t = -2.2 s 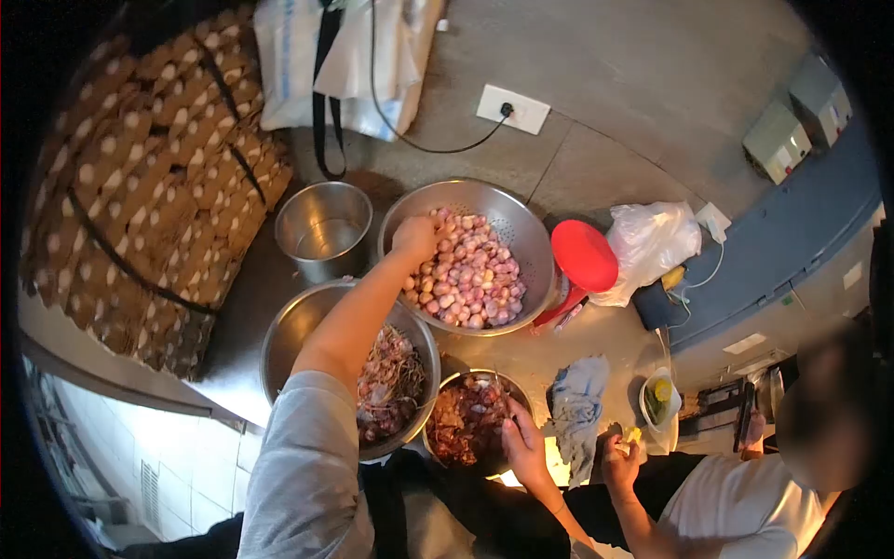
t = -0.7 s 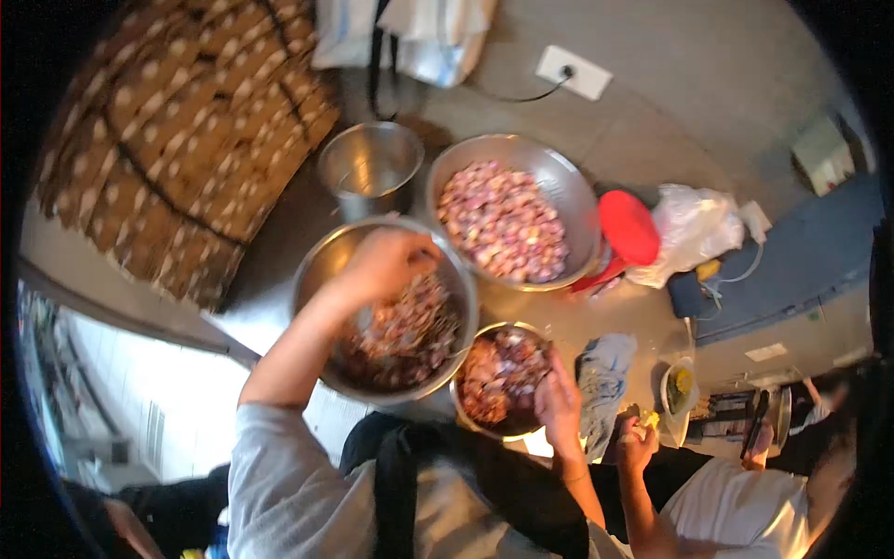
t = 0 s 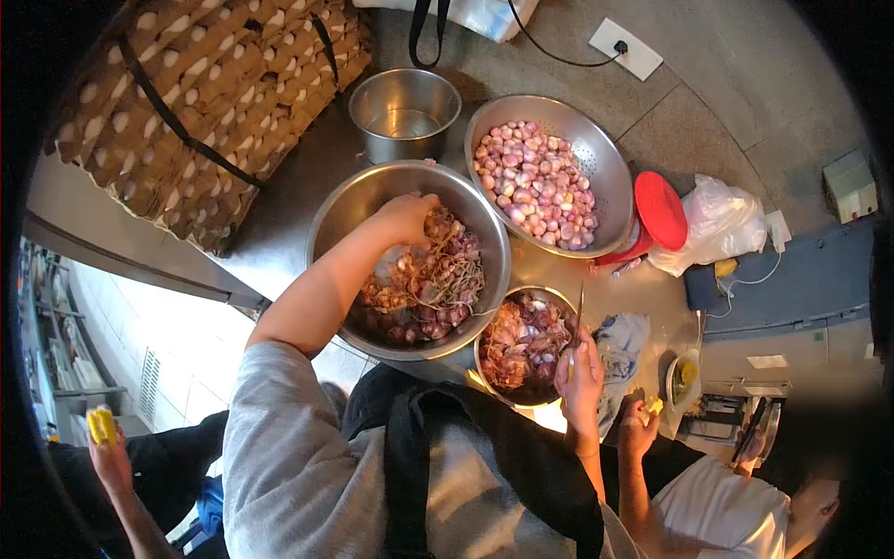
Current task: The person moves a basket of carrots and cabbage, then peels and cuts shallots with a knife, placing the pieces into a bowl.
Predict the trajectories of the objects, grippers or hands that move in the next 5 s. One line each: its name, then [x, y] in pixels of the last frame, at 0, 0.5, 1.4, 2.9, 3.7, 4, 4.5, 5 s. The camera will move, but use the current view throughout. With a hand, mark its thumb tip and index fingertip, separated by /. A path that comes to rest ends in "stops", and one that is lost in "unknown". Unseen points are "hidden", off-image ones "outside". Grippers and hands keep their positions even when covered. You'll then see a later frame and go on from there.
left hand: [422, 246]/[433, 215] [442, 273]/[446, 257] [470, 244]/[465, 234] [452, 252]/[451, 239] [464, 234]/[469, 223] [465, 235]/[461, 226] stops

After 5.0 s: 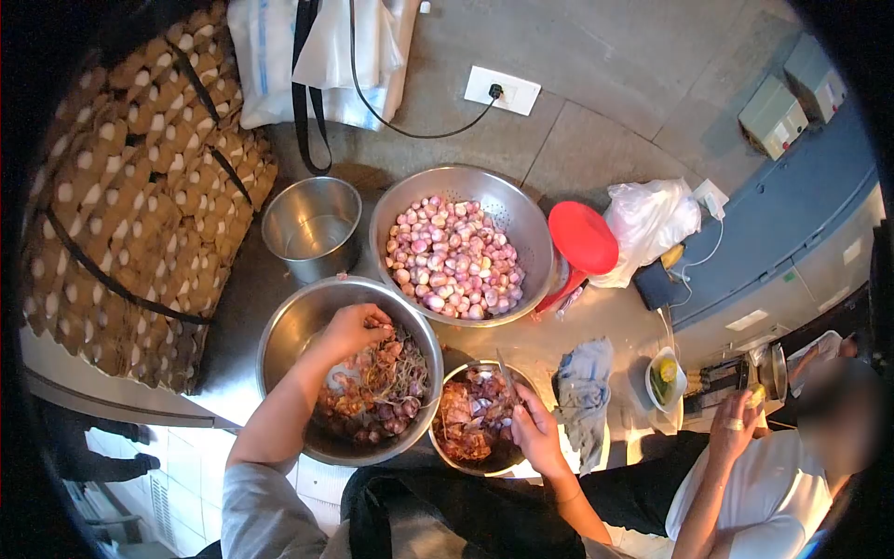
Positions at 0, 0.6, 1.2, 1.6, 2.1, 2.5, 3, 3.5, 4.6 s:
small paring knife: [506, 376] [506, 376] [511, 386] [501, 393] [493, 391] [499, 383] [506, 382] [522, 380] [512, 387]
small pale shallot: hidden hidden [399, 332] [497, 397] [490, 408] [488, 405] [495, 402] [498, 401] [490, 395]
left hand: [389, 334]/[385, 324] [382, 327]/[384, 321] [402, 342]/[399, 330] [489, 395]/[484, 387] [487, 409]/[484, 398] [486, 412]/[488, 401] [495, 413]/[494, 398] [492, 414]/[496, 398] [492, 408]/[482, 381]
right hand: [515, 410]/[513, 389] [514, 410]/[513, 388] [514, 411]/[516, 385] [509, 434]/[508, 396] [499, 426]/[504, 401] [509, 411]/[498, 405] [514, 412]/[507, 408] [530, 410]/[524, 384] [516, 417]/[508, 390]

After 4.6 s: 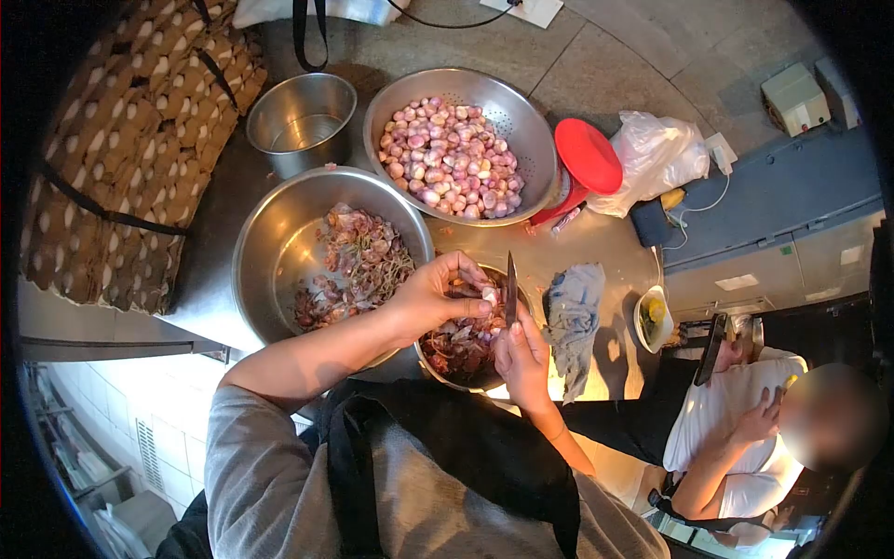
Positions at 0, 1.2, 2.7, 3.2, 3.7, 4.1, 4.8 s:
small pale shallot: [489, 296] [486, 294] [463, 246] hidden hidden hidden hidden
left hand: [490, 311]/[480, 280] [487, 305]/[478, 284] [468, 252]/[470, 236] [378, 218]/[384, 204] [379, 250]/[381, 236] [358, 273]/[365, 257] [374, 236]/[375, 217]

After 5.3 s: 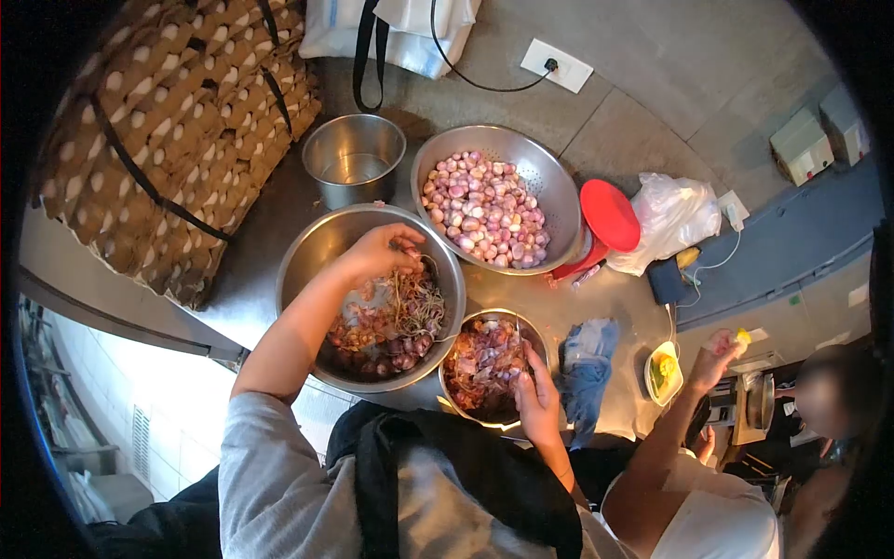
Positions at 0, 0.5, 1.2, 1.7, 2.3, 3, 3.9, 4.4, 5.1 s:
small paring knife: [521, 344] [522, 344] [527, 342] [540, 353] [570, 370] [534, 358] [534, 332] [531, 334] [532, 339]
purple shallot: hidden hidden hidden hidden [542, 353] [518, 368] [528, 341] [524, 339] [526, 346]
left hand: [414, 259]/[422, 244] [385, 251]/[391, 241] [390, 287]/[394, 274] [432, 256]/[432, 258] [529, 357]/[541, 348] [519, 366]/[518, 361] [523, 351]/[526, 335] [523, 348]/[520, 330] [520, 348]/[520, 343]
right hand: [523, 376]/[528, 349] [522, 373]/[526, 346] [528, 366]/[535, 342] [543, 392]/[549, 362] [572, 410]/[568, 380] [544, 391]/[533, 363] [540, 370]/[535, 343] [538, 372]/[535, 344] [535, 375]/[542, 341]

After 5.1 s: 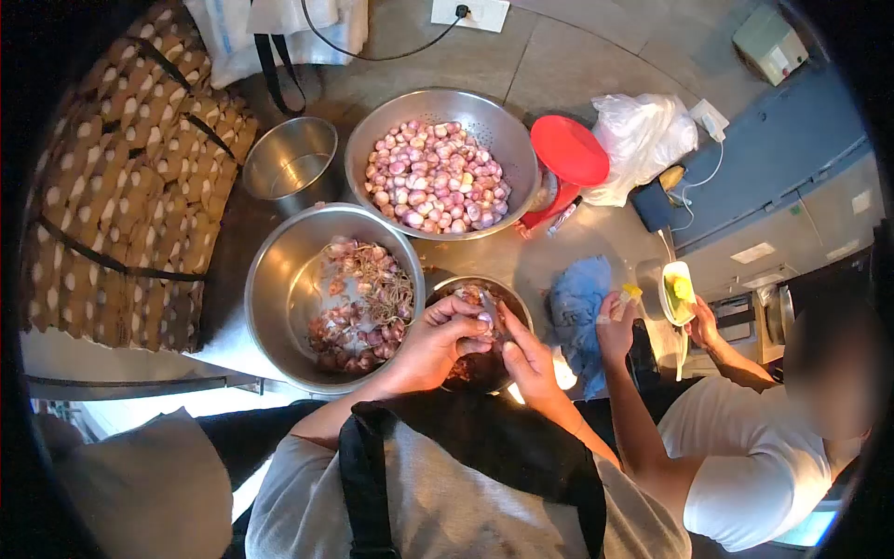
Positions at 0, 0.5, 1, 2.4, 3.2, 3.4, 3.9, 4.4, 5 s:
small paring knife: [493, 307] [493, 308] [502, 314] [517, 298] [490, 310] [487, 313] [505, 312] [490, 318] [491, 307]
left hand: [477, 322]/[476, 316] [480, 322]/[478, 291] [480, 319]/[478, 308] [478, 317]/[484, 301] [484, 331]/[474, 302] [483, 330]/[473, 300] [474, 313]/[479, 300] [476, 317]/[474, 306] [485, 330]/[482, 320]
right hand: [504, 346]/[506, 307] [505, 348]/[501, 312] [516, 344]/[504, 312] [524, 333]/[516, 304] [506, 351]/[498, 319] [504, 350]/[495, 320] [513, 342]/[508, 308] [502, 351]/[500, 315] [503, 341]/[498, 316]

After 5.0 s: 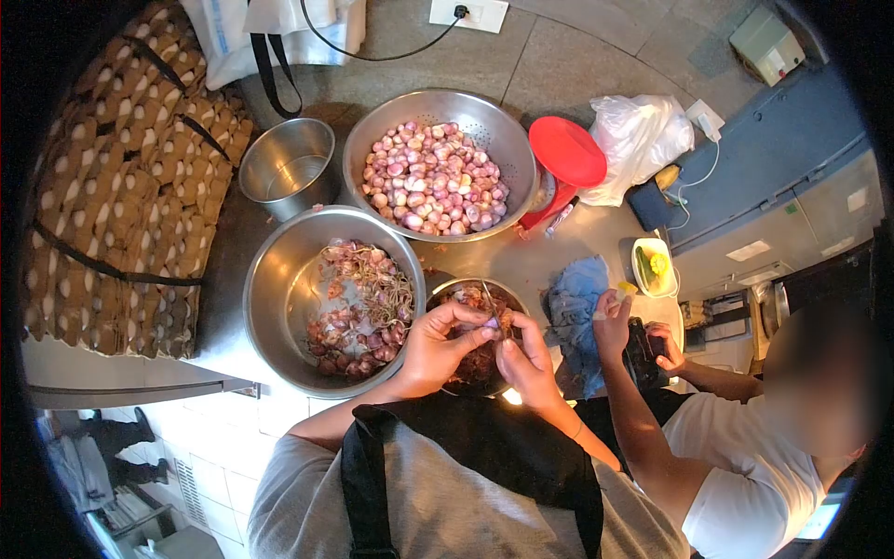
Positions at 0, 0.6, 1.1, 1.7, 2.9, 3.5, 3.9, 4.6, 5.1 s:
small paring knife: [493, 309] [494, 306] [507, 306] [488, 313] [499, 315] [497, 307] [497, 313] [547, 239] [539, 235]
left hand: [488, 332]/[485, 322] [485, 324]/[488, 310] [480, 315]/[483, 300] [489, 328]/[475, 318] [482, 323]/[483, 311] [459, 251]/[461, 227] [386, 258]/[388, 247] [378, 298]/[382, 283] [356, 267]/[365, 260]
right hand: [506, 343]/[501, 317] [508, 340]/[501, 317] [518, 337]/[514, 310] [504, 349]/[508, 312] [514, 355]/[508, 321] [509, 342]/[504, 315] [506, 345]/[499, 321] [538, 269]/[568, 241] [529, 267]/[560, 237]

